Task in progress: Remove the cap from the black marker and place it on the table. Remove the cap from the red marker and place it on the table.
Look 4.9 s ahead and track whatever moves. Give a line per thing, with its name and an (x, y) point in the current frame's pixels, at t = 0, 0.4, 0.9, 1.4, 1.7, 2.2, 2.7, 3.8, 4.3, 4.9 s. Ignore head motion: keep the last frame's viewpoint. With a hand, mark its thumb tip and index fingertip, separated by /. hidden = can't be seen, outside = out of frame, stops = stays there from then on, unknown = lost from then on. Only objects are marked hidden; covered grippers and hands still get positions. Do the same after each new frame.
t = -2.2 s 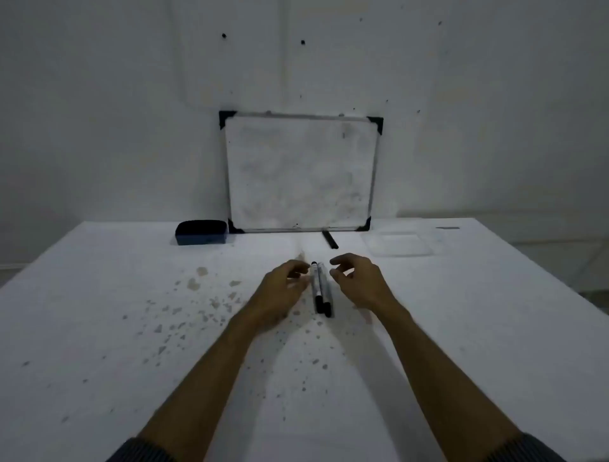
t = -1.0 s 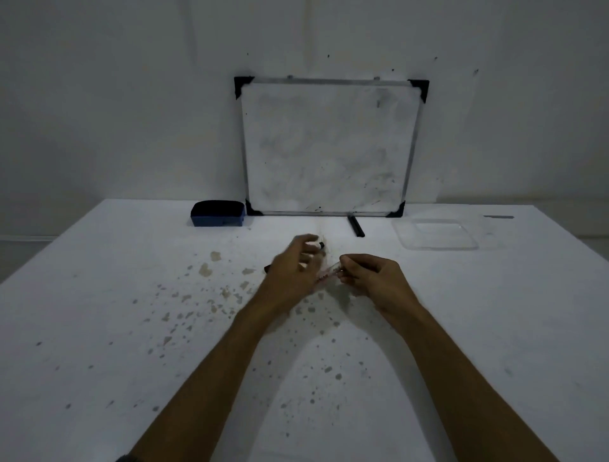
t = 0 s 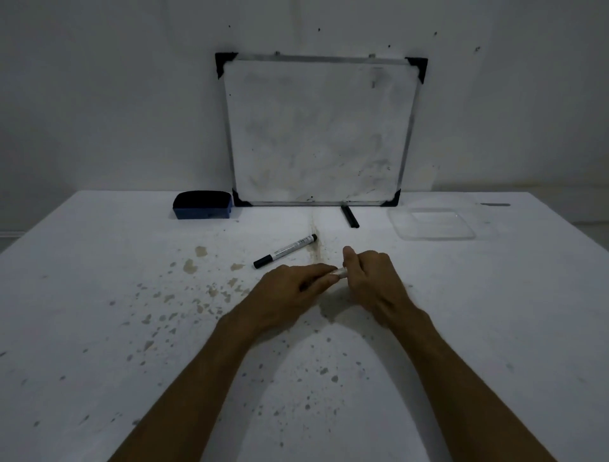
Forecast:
white marker with red label: (335, 275) (331, 276) (348, 282) (342, 298) (333, 283) (336, 283) (359, 269) (303, 234) (314, 240) (278, 231)
dark gray ink cartridge: hidden hidden hidden hidden hidden hidden hidden hidden (357, 261) (342, 256)
left hand: (333, 271)/(339, 264) (331, 257)/(344, 285) (316, 244)/(324, 251) (310, 257)/(301, 291) (304, 249)/(304, 277) (302, 250)/(303, 283) (321, 259)/(318, 262) (310, 240)/(316, 235) (314, 240)/(321, 239) (278, 227)/(291, 238)
right hand: (346, 245)/(350, 280) (346, 237)/(347, 273) (335, 252)/(321, 277) (321, 270)/(329, 305) (318, 267)/(319, 281) (314, 268)/(313, 283) (346, 246)/(338, 250) (339, 242)/(330, 242) (352, 236)/(332, 248) (347, 257)/(340, 253)

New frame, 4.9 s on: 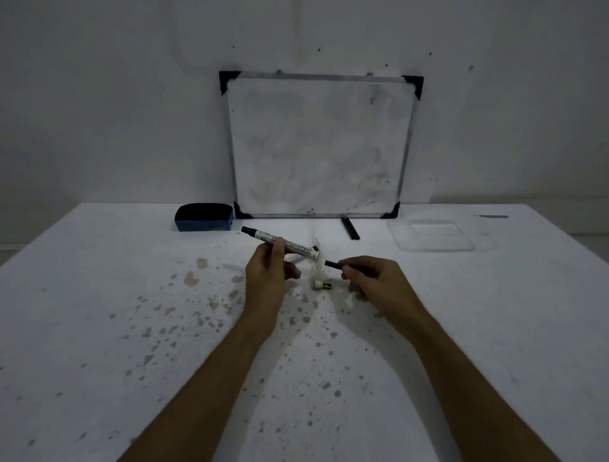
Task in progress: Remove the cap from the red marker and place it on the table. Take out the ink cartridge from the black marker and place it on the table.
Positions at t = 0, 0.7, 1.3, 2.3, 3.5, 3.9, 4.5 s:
white marker with red label: (280, 243) (302, 247) (314, 268) (379, 270) (310, 252) (309, 248) (316, 267)
dark gray ink cartridge: (343, 268) (349, 279) (349, 279) (424, 232) (424, 239) stops
black ink cartridge: (352, 228) (352, 228) (352, 228) (352, 228) (348, 225) (350, 232) (355, 247)
black ink cartridge: (348, 229) (348, 229) (348, 229) (348, 229) (352, 229) (328, 251) (328, 251)
left hand: (279, 239)/(292, 250) (306, 245)/(312, 248) (322, 269)/(314, 254) (389, 260)/(382, 265) (315, 245)/(320, 241) (311, 243)/(322, 247) (321, 267)/(323, 248)
right hand: (348, 269)/(341, 265) (342, 256)/(338, 251) (354, 254)/(347, 255) (435, 225)/(430, 230) (360, 235)/(363, 239) (363, 245)/(357, 243) (364, 248)/(354, 243)

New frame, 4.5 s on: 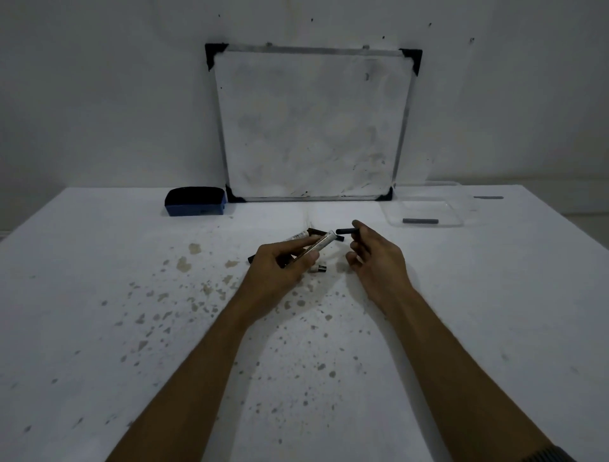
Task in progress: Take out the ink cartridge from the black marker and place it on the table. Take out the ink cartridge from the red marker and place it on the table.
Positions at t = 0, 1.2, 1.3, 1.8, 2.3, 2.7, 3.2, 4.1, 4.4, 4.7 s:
white marker with red label: (311, 251) (293, 239) (293, 241) (307, 257) (313, 257) (311, 258) (310, 259) (236, 221) (239, 219) (243, 229)
small white marker end plug: (319, 269) (324, 269) (333, 259) (343, 237) (342, 236) (337, 237) (333, 241) hidden hidden hidden
left hand: (316, 251)/(318, 232) (296, 232)/(307, 225) (297, 234)/(308, 227) (315, 251)/(322, 234) (316, 255)/(322, 240) (312, 251)/(323, 249) (310, 253)/(319, 249) (239, 222)/(232, 228) (247, 221)/(229, 218) (289, 239)/(281, 228)
right hand: (360, 231)/(350, 227) (310, 267)/(309, 258) (319, 255)/(315, 244) (347, 235)/(336, 232) (347, 236)/(340, 229) (344, 238)/(336, 230) (339, 244)/(332, 236) (319, 228)/(333, 222) (321, 234)/(336, 223) (336, 236)/(338, 223)

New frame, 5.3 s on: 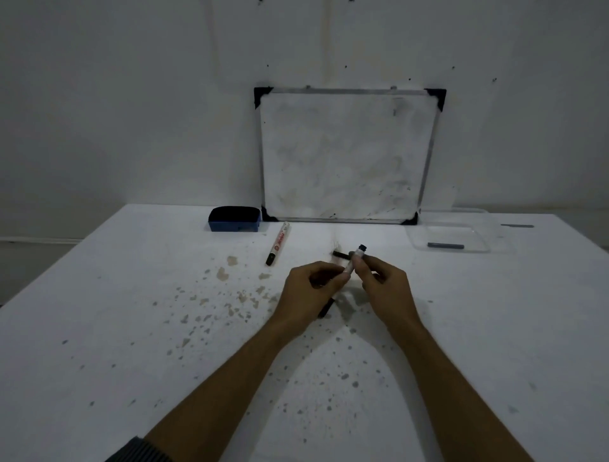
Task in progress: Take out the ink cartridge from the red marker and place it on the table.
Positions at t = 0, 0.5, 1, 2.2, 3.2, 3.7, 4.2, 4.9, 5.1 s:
white marker with black ends: (343, 280) (363, 301) (353, 296) (335, 279) (334, 288) (327, 300) (333, 295) (308, 292) (307, 290)
small black marker end cap: (362, 249) hidden hidden hidden hidden hidden hidden (368, 280) (348, 281)
left hand: (347, 273)/(346, 269) (328, 261)/(331, 279) (334, 262)/(324, 289) (341, 272)/(346, 273) (344, 283)/(350, 274) (342, 294)/(346, 306) (348, 287)/(350, 281) (326, 264)/(334, 279) (324, 264)/(333, 280)
right hand: (359, 256)/(353, 253) (344, 271)/(332, 298) (337, 278)/(335, 298) (367, 254)/(358, 272) (359, 254)/(358, 294) (352, 273)/(354, 302) (361, 266)/(356, 296) (346, 273)/(351, 268) (345, 281)/(348, 276)

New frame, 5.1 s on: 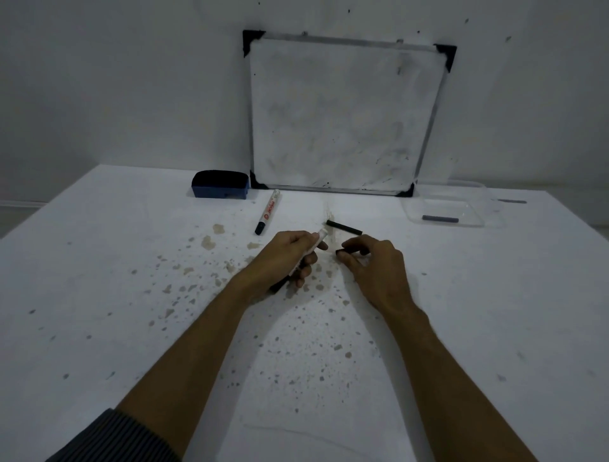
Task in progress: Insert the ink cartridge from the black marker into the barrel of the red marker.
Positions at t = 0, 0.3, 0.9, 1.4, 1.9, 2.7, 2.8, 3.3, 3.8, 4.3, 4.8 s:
white marker with black ends: (300, 260) (307, 263) (309, 223) (322, 225) (294, 214) (306, 257) stops
dark ink cartridge: hidden hidden hidden (361, 251) (355, 238) (353, 248) (358, 239) (455, 252) (456, 195) (436, 210) (436, 210)
left hand: (318, 233)/(327, 250) (331, 245)/(331, 241) (322, 223)/(329, 223) (330, 224)/(333, 239) (301, 210)/(312, 221) (315, 252)/(300, 252) (319, 253)/(299, 246) (425, 242)/(413, 228) (426, 248)/(418, 233) (427, 248)/(419, 232) (391, 219)/(392, 214)
right hand: (339, 252)/(342, 247) (345, 233)/(339, 227) (353, 226)/(347, 226) (356, 231)/(339, 236) (361, 239)/(355, 237) (359, 246)/(359, 244) (366, 239)/(365, 238) (464, 256)/(462, 252) (460, 193)/(459, 195) (454, 195)/(449, 196) (426, 239)/(417, 237)

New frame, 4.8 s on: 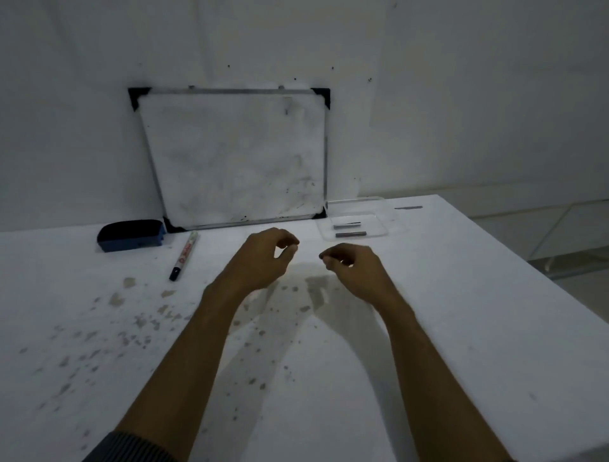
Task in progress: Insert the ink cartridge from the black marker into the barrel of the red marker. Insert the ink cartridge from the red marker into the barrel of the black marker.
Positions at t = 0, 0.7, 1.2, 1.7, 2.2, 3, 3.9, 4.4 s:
white marker with black ends: (229, 296) (223, 292) (211, 260) (213, 256) (214, 256) (224, 283) (227, 281) (230, 280)
small black marker end cap: (258, 284) (258, 284) (258, 284) (258, 284) (258, 284) (258, 284) (270, 259) (262, 262)
left hand: (293, 245)/(295, 240) (238, 283)/(224, 284) (207, 256)/(217, 259) (207, 256)/(217, 258) (208, 256)/(218, 257) (249, 279)/(247, 263) (243, 275)/(243, 263) (240, 273)/(246, 264)
right hand: (327, 258)/(321, 257) (274, 253)/(275, 254) (278, 264)/(271, 260) (285, 257)/(277, 254) (286, 255)/(279, 250) (262, 265)/(258, 257) (277, 259)/(272, 247) (268, 262)/(265, 255)

